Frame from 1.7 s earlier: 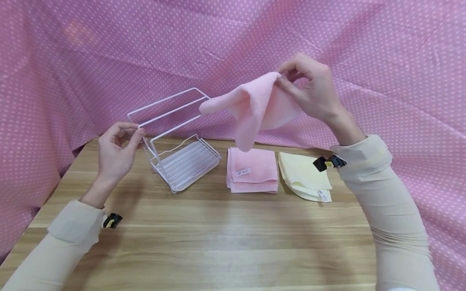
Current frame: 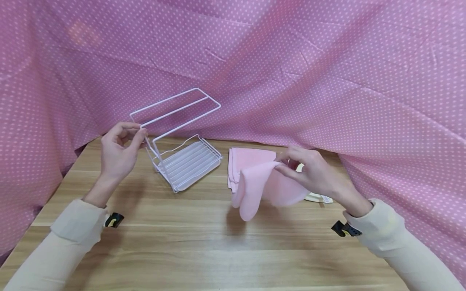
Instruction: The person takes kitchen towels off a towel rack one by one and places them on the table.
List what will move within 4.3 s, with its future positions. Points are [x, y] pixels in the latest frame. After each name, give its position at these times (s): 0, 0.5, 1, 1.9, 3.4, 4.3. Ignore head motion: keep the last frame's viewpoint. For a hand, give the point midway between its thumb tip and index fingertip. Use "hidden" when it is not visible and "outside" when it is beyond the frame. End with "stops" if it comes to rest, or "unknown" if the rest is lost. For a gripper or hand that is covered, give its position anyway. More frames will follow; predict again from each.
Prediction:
pink kitchen towel: [266, 186] [272, 201] [275, 218] [274, 231] [259, 227] [260, 237]
right hand: [274, 168] [279, 183] [277, 199] [271, 211] [253, 205] [252, 209]

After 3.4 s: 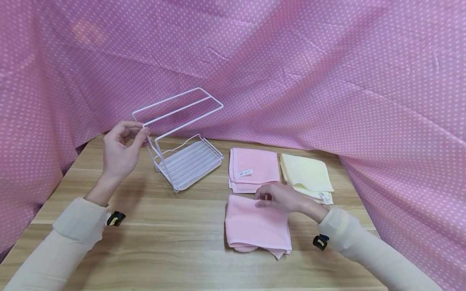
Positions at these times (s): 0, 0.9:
pink kitchen towel: [258, 226] [258, 236]

